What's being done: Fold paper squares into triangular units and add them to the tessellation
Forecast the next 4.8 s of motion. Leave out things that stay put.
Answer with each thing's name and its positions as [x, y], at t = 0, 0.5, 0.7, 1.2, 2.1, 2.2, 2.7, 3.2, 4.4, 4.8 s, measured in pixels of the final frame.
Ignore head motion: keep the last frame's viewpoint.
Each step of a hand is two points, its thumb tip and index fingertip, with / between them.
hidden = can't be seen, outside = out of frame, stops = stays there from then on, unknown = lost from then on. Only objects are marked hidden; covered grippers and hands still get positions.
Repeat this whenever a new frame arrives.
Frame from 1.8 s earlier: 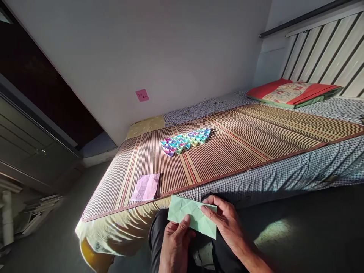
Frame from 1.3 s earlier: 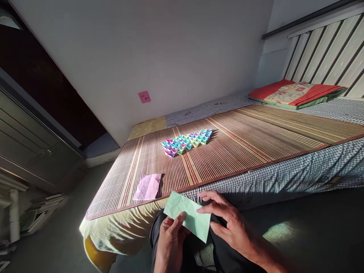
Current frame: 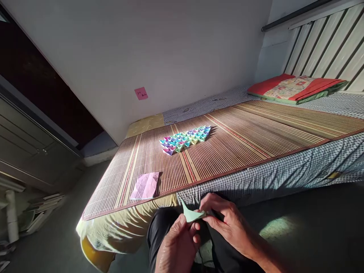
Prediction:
light green origami paper: [192, 215] [192, 205] [191, 201] [190, 204] [198, 212] [196, 210] [189, 209] [191, 213] [199, 213] [197, 218]
left hand: [186, 219]/[189, 216] [188, 212]/[182, 212] [190, 209]/[185, 205] [185, 203]/[189, 212] [189, 208]/[193, 209] [192, 209]/[189, 196] [197, 208]/[196, 203] [192, 210]/[189, 221] [188, 218]/[187, 205] [195, 216]/[193, 209]
right hand: [202, 212]/[202, 220] [203, 200]/[197, 194] [199, 207]/[204, 215] [207, 192]/[207, 201] [201, 210]/[201, 215] [201, 205]/[202, 211] [201, 204]/[198, 212] [200, 207]/[197, 213] [204, 200]/[207, 208] [197, 206]/[203, 213]

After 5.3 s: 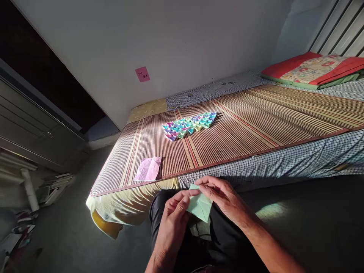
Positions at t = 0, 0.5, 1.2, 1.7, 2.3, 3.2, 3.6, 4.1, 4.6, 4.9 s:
light green origami paper: [200, 203] [198, 206] [199, 210] [197, 209] [196, 211] [198, 212] [198, 213] [194, 211] stops
left hand: [189, 195]/[199, 191] [194, 209]/[199, 195] [199, 201]/[197, 213] [201, 204]/[198, 211] [198, 203]/[189, 200] [209, 213]/[201, 212] [205, 212]/[202, 214] [197, 205]/[199, 209] [196, 206]/[197, 210] [204, 212]/[196, 221]
right hand: [200, 185]/[199, 189] [204, 195]/[203, 197] [202, 194]/[211, 205] [200, 196]/[207, 205] [200, 198]/[207, 208] [198, 195]/[202, 205] [196, 198]/[201, 207] [191, 204]/[204, 210] [198, 198]/[206, 206] [192, 200]/[200, 211]

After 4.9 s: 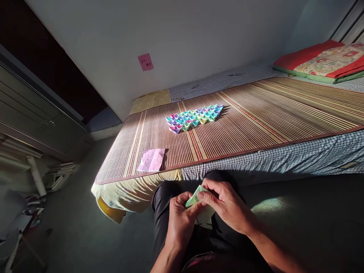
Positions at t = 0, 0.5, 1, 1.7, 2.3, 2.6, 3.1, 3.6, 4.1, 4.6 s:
light green origami paper: [199, 201] [210, 200] [208, 200] [202, 193] [190, 179] [197, 180] [195, 185] [198, 187] [203, 190] [199, 189]
left hand: [209, 202]/[201, 210] [194, 197]/[199, 212] [209, 194]/[202, 199] [200, 194]/[194, 201] [182, 182]/[183, 187] [192, 189]/[191, 191] [197, 190]/[197, 188] [203, 193]/[203, 194] [204, 193]/[205, 198] [202, 195]/[201, 194]
right hand: [198, 191]/[205, 201] [205, 186]/[219, 197] [210, 194]/[214, 199] [198, 195]/[207, 201] [200, 191]/[191, 180] [193, 180]/[196, 188] [195, 185]/[201, 190] [199, 185]/[213, 191] [203, 184]/[212, 189] [200, 186]/[211, 192]

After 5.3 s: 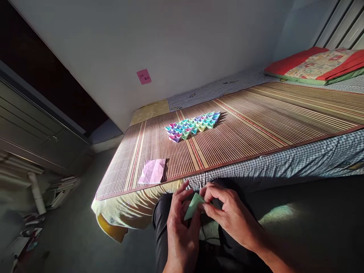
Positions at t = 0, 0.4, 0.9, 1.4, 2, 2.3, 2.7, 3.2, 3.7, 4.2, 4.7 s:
light green origami paper: [195, 205] [197, 205] [199, 206] [200, 209] [196, 204] [192, 203] [193, 205] [196, 209] [196, 211] [201, 212] [201, 218]
left hand: [201, 205]/[194, 193] [202, 212]/[194, 199] [197, 211]/[192, 208] [209, 212]/[209, 222] [200, 205]/[201, 219] [195, 203]/[195, 216] [197, 207]/[196, 224] [205, 212]/[202, 224] [207, 215]/[205, 218] [206, 213]/[206, 226] [201, 206]/[198, 214]
right hand: [202, 203]/[211, 210] [202, 200]/[210, 209] [202, 202]/[211, 211] [203, 204]/[211, 212] [199, 204]/[202, 203] [196, 207]/[200, 213] [205, 201]/[214, 218] [196, 205]/[204, 217] [198, 204]/[206, 216] [204, 193]/[207, 204] [203, 208]/[214, 215]

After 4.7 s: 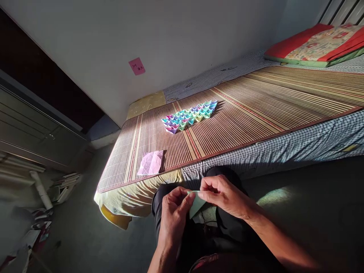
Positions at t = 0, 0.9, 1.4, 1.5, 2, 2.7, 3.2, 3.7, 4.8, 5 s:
light green origami paper: [196, 202] [198, 192] [195, 196] [194, 197] [192, 195] [193, 191] [195, 193] [201, 195] [204, 189] [200, 186]
left hand: [196, 191]/[193, 200] [192, 187]/[197, 193] [195, 190]/[199, 192] [192, 189]/[198, 189] [198, 193]/[193, 178] [190, 191]/[194, 200] [192, 189]/[193, 192] [195, 188]/[197, 193] [200, 187]/[200, 197] [194, 185]/[197, 195]
right hand: [197, 193]/[208, 199] [198, 190]/[193, 191] [202, 193]/[186, 190] [203, 197]/[185, 191] [191, 185]/[195, 193] [198, 181]/[198, 193] [196, 187]/[197, 191] [200, 183]/[205, 196] [197, 184]/[213, 193] [196, 188]/[207, 195]

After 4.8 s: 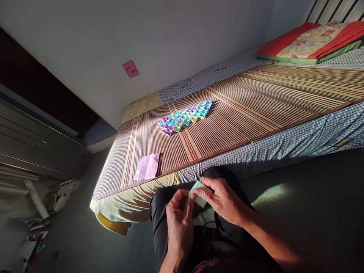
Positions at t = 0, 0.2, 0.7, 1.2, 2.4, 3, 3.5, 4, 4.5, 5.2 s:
light green origami paper: [200, 193] [196, 190] [191, 188] [192, 186] [183, 158] [169, 136] [171, 135] [173, 137] [170, 136] [170, 135]
left hand: [196, 191]/[197, 202] [190, 189]/[194, 200] [186, 188]/[187, 192] [188, 193]/[191, 194] [176, 151]/[178, 158] [167, 128]/[169, 132] [170, 133]/[168, 134] [169, 135]/[171, 137] [166, 136]/[170, 135] [168, 138]/[169, 134]
right hand: [193, 188]/[209, 196] [192, 193]/[203, 199] [194, 187]/[201, 192] [198, 181]/[198, 190] [180, 162]/[183, 168] [165, 133]/[172, 134] [170, 131]/[174, 136] [171, 132]/[175, 137] [172, 131]/[170, 133] [173, 133]/[170, 133]

